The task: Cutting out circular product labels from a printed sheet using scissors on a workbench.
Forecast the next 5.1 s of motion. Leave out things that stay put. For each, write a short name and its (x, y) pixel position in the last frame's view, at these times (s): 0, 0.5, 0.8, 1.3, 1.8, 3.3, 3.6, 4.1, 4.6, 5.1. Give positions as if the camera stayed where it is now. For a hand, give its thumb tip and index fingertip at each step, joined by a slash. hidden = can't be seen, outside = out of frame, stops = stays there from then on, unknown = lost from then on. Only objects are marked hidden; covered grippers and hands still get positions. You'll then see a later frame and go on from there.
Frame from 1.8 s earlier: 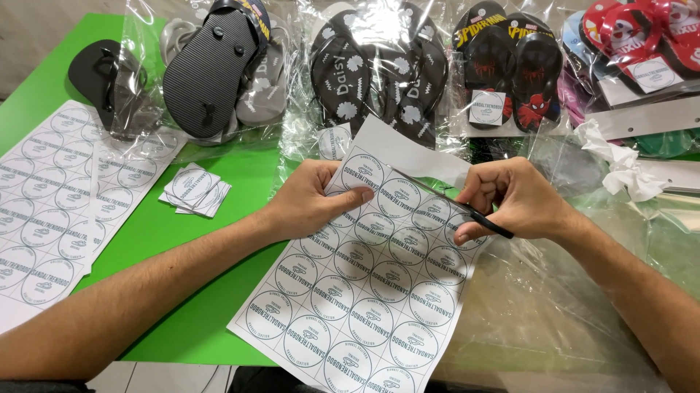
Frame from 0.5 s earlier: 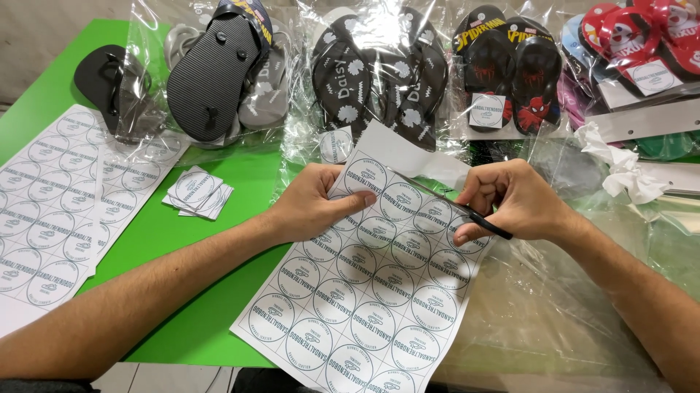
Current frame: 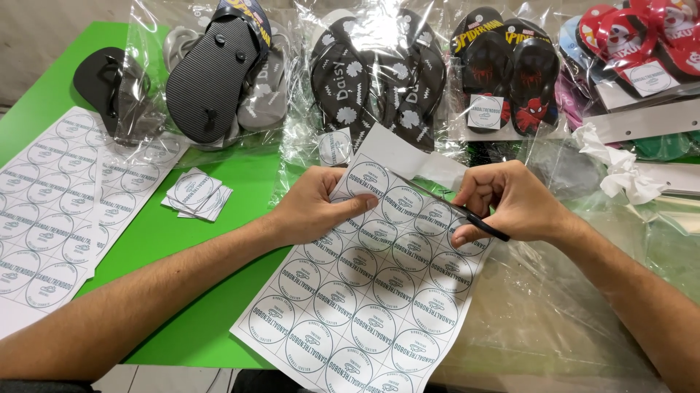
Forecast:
left hand: (371, 202)/(361, 211) (371, 202)/(362, 212) (371, 202)/(362, 213) (377, 205)/(366, 216) (378, 206)/(369, 216) (375, 210)/(375, 218) (378, 214)/(379, 220) (378, 211)/(375, 221) (369, 196)/(361, 220) (373, 201)/(358, 227)

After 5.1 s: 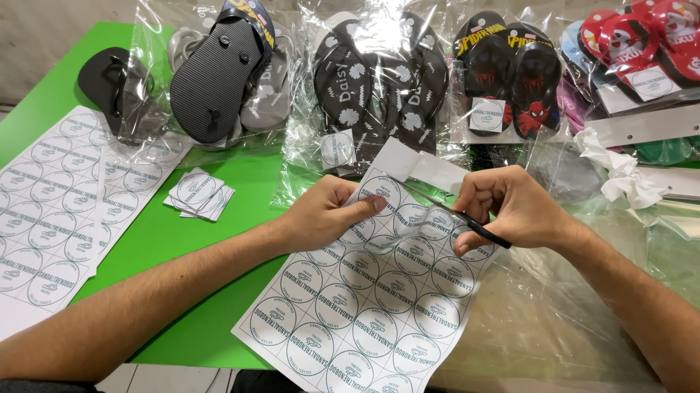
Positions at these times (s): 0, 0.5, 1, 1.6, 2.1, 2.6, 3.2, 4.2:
black-handled scissors: (458, 215) (457, 215) (458, 216) (457, 216) (457, 217) (457, 218) (455, 218) (467, 199)
right hand: (451, 252)/(455, 215) (450, 252)/(454, 216) (451, 256)/(455, 217) (451, 254)/(454, 216) (452, 256)/(455, 217) (452, 257)/(454, 217) (451, 257)/(454, 218) (456, 231)/(461, 190)

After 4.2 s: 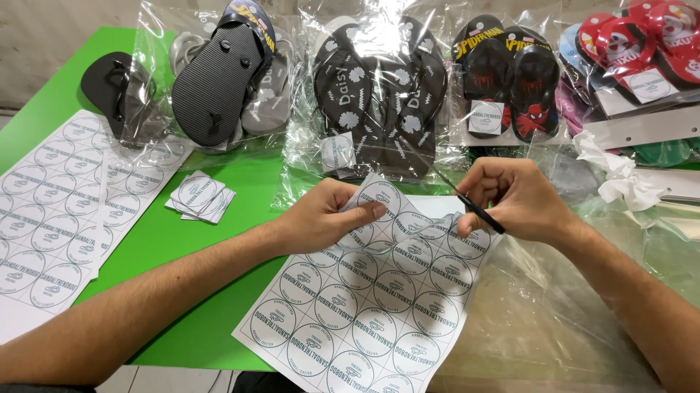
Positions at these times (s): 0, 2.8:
printed label sheet: (363, 293) (86, 225)
black-handled scissors: (465, 201) (657, 204)
left hand: (377, 209)/(356, 233) (159, 128)/(132, 80)
right hand: (454, 233)/(459, 192) (655, 175)/(644, 180)

